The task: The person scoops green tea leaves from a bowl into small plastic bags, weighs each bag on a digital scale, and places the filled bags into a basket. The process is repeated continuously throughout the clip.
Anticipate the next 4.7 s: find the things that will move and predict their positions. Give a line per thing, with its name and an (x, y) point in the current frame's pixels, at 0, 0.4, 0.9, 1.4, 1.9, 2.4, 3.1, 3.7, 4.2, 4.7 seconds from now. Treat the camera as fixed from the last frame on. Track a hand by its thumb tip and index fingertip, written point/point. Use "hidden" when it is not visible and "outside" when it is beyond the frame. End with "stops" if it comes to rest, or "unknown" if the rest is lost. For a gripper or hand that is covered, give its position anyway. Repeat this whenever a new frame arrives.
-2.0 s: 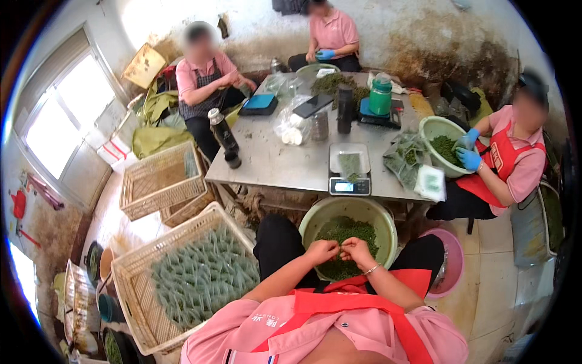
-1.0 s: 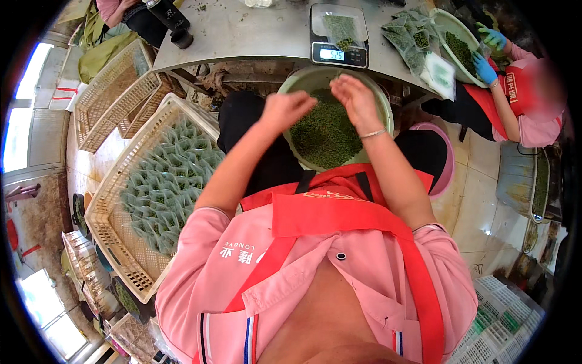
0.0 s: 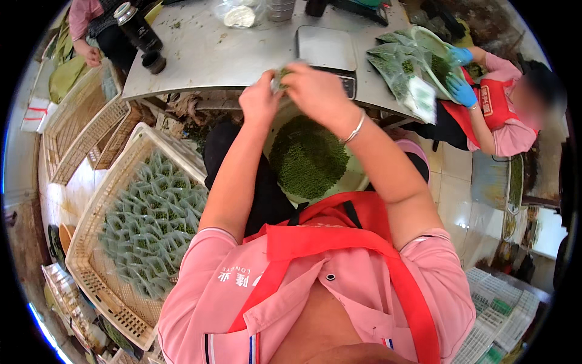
small clear plastic bag of green leaves: (280, 79) (280, 78) (275, 79) (265, 88) (107, 283) hidden hidden hidden hidden hidden
small clear plastic bag of green leaves: (387, 66) (387, 66) (389, 56) (355, 32) (328, 59) stops
left hand: (285, 86)/(270, 70) (282, 96)/(273, 75) (284, 85)/(265, 75) (249, 83)/(244, 79) (101, 285)/(99, 280) (149, 293)/(147, 294) (179, 194)/(171, 185) (301, 151)/(300, 141) (312, 152)/(311, 141) (308, 156)/(305, 148)
right hand: (294, 87)/(291, 86) (294, 97)/(289, 95) (378, 57)/(381, 43) (344, 60)/(358, 38) (303, 152)/(299, 144) (304, 186)/(304, 178) (324, 147)/(324, 142) (334, 93)/(335, 86) (313, 144)/(316, 139) (316, 149)/(316, 148)

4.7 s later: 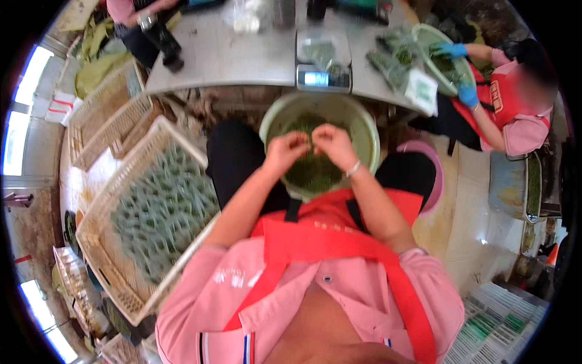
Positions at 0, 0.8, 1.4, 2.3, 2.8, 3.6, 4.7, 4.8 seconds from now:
left hand: (307, 146)/(306, 139) (307, 159)/(305, 155) (309, 162)/(303, 157) (306, 163)/(304, 154) (307, 164)/(304, 156) (306, 167)/(302, 159) (305, 160)/(303, 152) (306, 156)/(305, 149)
right hand: (315, 139)/(315, 138) (312, 155)/(312, 154) (315, 151)/(315, 151) (314, 152)/(314, 152) (311, 155)/(311, 155) (308, 160)/(310, 159) (337, 111)/(334, 106) (323, 133)/(321, 129)

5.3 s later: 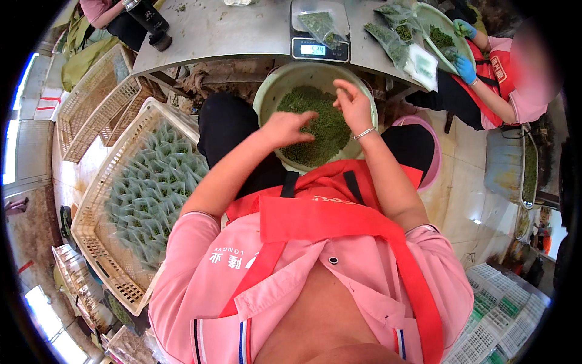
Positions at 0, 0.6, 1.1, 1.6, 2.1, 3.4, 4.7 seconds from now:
small clear plastic bag of green leaves: (320, 27) (307, 23) (274, 51) (276, 50) (272, 50) (123, 258) hidden
small clear plastic bag of green leaves: (388, 44) (388, 44) (388, 44) (388, 44) (378, 27) (324, 21) (324, 21)
left hand: (310, 129)/(312, 113) (276, 59)/(267, 50) (276, 67)/(265, 53) (275, 60)/(260, 52) (280, 58)/(260, 50) (121, 259)/(122, 264) (272, 99)/(273, 85)
right hand: (338, 92)/(334, 84) (313, 40)/(310, 36) (282, 67)/(280, 64) (352, 48)/(350, 38) (399, 34)/(395, 29) (309, 144)/(308, 142) (327, 48)/(325, 35)

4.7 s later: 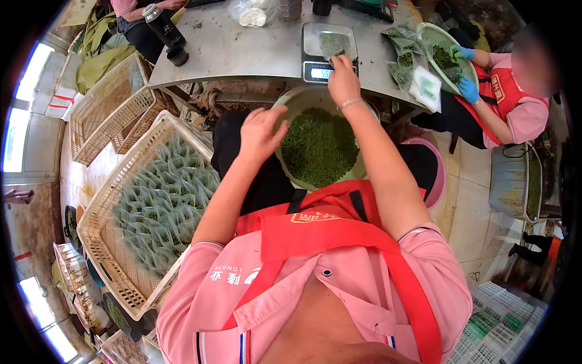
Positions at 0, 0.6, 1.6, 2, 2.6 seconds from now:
left hand: (283, 121)/(284, 108) (312, 130)/(314, 128) (316, 131)/(319, 126) (313, 128)/(315, 128) (315, 137)/(314, 126)
right hand: (334, 73)/(333, 59) (325, 114)/(328, 109) (317, 121)/(320, 123) (333, 112)/(333, 116) (332, 75)/(334, 71)

